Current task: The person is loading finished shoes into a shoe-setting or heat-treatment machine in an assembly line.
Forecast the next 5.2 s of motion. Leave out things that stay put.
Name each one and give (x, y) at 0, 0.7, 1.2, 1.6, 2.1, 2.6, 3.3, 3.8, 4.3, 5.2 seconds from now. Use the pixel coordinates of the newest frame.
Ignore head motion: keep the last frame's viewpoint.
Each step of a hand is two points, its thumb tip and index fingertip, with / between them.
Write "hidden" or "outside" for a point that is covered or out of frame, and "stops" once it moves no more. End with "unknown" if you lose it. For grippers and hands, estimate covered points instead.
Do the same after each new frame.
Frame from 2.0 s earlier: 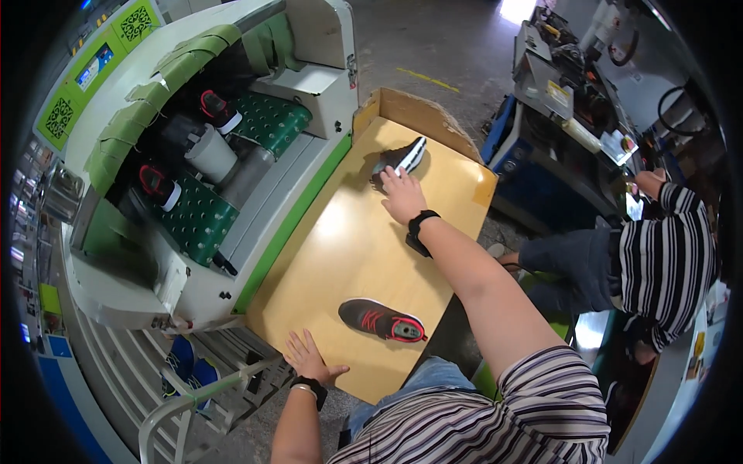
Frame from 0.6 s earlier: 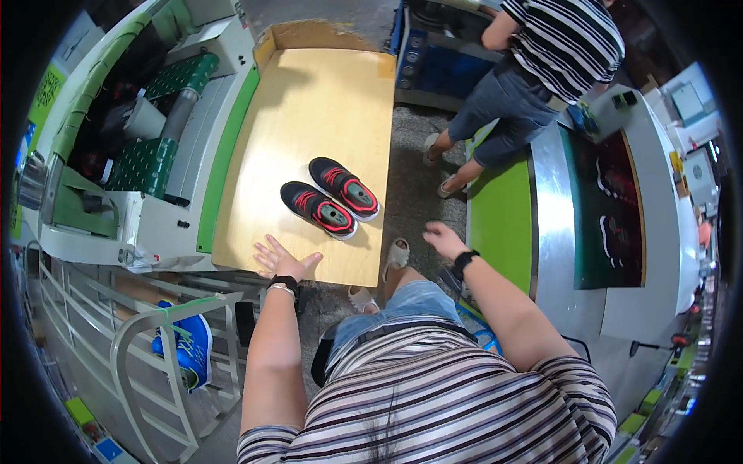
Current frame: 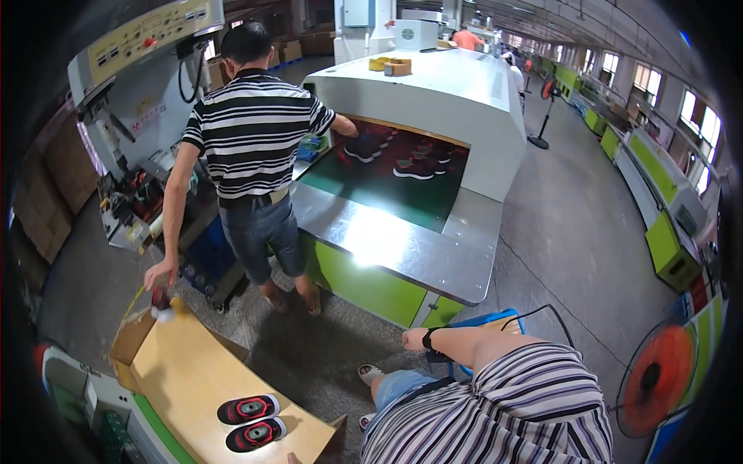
black sneaker with red laces: (248, 408) (248, 408) (248, 408) (248, 408) (236, 408) (214, 370) (176, 387) (101, 444) (98, 445) hidden
black sneaker with red laces: (161, 302) (161, 302) (161, 302) (161, 302) (161, 302) (173, 422) (152, 430) hidden hidden hidden
black sneaker with red laces: hidden hidden hidden hidden hidden hidden (138, 408) (138, 408) (198, 412) (232, 407)
right hand: (407, 350)/(407, 345) (410, 349)/(412, 346) (412, 343)/(412, 339) (397, 346)/(397, 342) (253, 412)/(227, 393) (230, 376)/(211, 358) (180, 379)/(169, 365) (111, 444)/(90, 428) (211, 401)/(194, 395) (378, 362)/(378, 356)

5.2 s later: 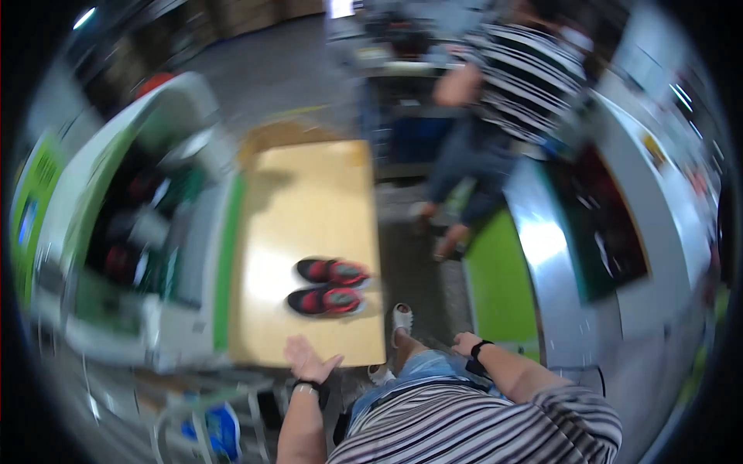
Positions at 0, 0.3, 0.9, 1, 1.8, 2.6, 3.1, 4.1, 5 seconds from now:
left hand: (340, 359)/(298, 337) (323, 352)/(284, 334) (327, 353)/(285, 332) (330, 356)/(287, 332) (340, 353)/(298, 327) (321, 344)/(284, 327) (331, 353)/(289, 331) unknown
right hand: (451, 348)/(454, 342) (466, 364)/(469, 365) (455, 367)/(458, 361) (457, 365)/(460, 360) (468, 365)/(472, 362) (457, 364)/(461, 364) (458, 363)/(461, 363) (464, 364)/(469, 361) (455, 342)/(457, 335)

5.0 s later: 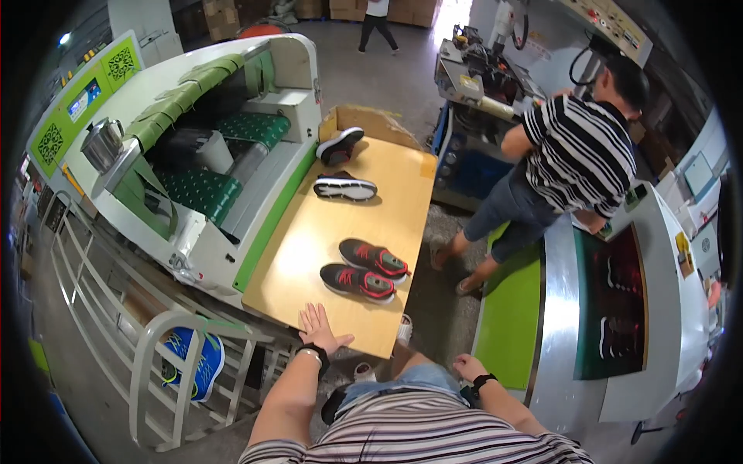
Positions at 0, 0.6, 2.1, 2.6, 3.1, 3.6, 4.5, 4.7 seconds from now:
black sneaker with red laces: (340, 146) (340, 146) (340, 146) (338, 150) (327, 183) (356, 309) (359, 315) (359, 315)
left hand: (354, 340)/(318, 305) (354, 348)/(315, 317) (353, 360)/(314, 329) (361, 362)/(322, 332) (359, 354)/(324, 326) (355, 345)/(308, 319) (336, 328)/(295, 303) (337, 327)/(297, 300)
right hand: (454, 366)/(457, 361) (384, 213)/(385, 198) (364, 201)/(363, 195) (332, 153)/(351, 162) (329, 185)/(335, 179) (365, 321)/(356, 297) (454, 400)/(457, 402) (448, 403)/(452, 401)

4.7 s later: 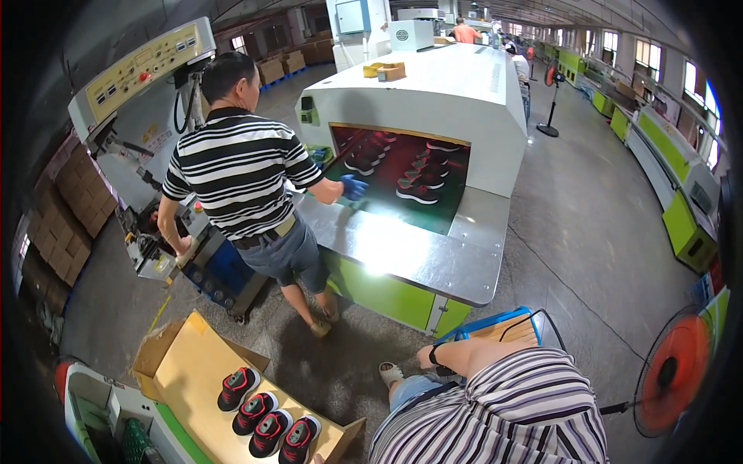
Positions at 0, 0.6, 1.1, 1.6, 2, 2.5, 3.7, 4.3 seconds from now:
right hand: (424, 369)/(426, 363) (417, 366)/(421, 363) (409, 367)/(414, 362) (414, 367)/(418, 363) stops

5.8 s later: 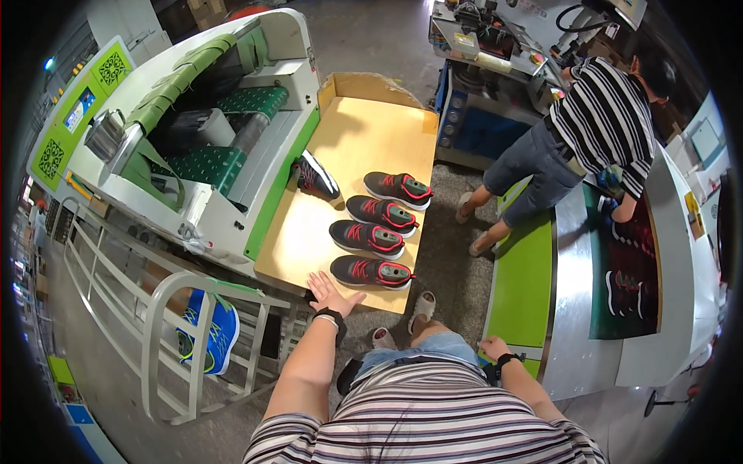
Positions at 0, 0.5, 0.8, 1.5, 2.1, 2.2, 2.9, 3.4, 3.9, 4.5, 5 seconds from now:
black sneaker with red laces: (398, 188) (398, 188) (396, 188) (388, 192) (387, 193) (388, 193) (394, 199) (400, 202) (400, 202) (395, 195) (350, 138)
black sneaker with red laces: hidden hidden hidden hidden (335, 109) (335, 109) (335, 109) (314, 129) (342, 127) (292, 115) (212, 127)
right hand: (478, 345)/(481, 345) (447, 225)/(446, 210) (410, 202)/(409, 177) (404, 210)/(402, 185) (399, 208)/(401, 185) (401, 208)/(403, 185) (394, 182)/(396, 175) (339, 136)/(326, 116) (369, 149)/(369, 133) (413, 208)/(409, 184) (378, 139)/(370, 121)

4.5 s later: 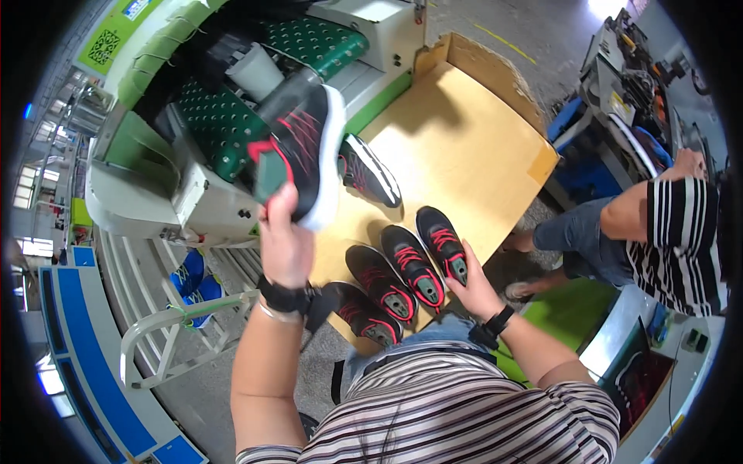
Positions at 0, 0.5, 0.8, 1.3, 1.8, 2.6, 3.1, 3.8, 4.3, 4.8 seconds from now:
black sneaker with red laces: (412, 267) (412, 267) (412, 267) (412, 267) (412, 267) (418, 254) (310, 42) (280, 39) stops
black sneaker with red laces: (442, 245) (404, 185) (290, 24) (261, 37) (261, 37) (261, 37) (261, 37) (261, 37) (261, 37) hidden
black sneaker with red laces: (300, 148) (197, 119) (197, 119) (197, 119) (197, 119) (197, 119) (197, 119) (197, 119) (197, 119) hidden
black sneaker with red laces: hidden (370, 102) (370, 102) (399, 130) (400, 163) (213, 149) (182, 138) stops
black sneaker with red laces: hidden hidden hidden hidden hidden hidden (451, 130) (451, 130) (451, 130) (457, 192)
left hand: (285, 188)/(286, 168) (250, 158)/(209, 158) (337, 259)/(311, 229) (325, 309)/(303, 288) (352, 286)/(323, 256) (225, 168)/(261, 144) (262, 180)/(291, 165) (361, 243)/(369, 240) (358, 258)/(354, 245) (341, 294)/(334, 281)
right hand: (449, 279)/(464, 244) (442, 210)/(450, 165) (302, 46)/(309, 10) (385, 155)/(418, 125) (414, 167)/(423, 140) (431, 264)/(441, 232) (314, 48)/(322, 18) (323, 180)/(321, 165) (386, 165)/(372, 144) (453, 189)/(458, 169)

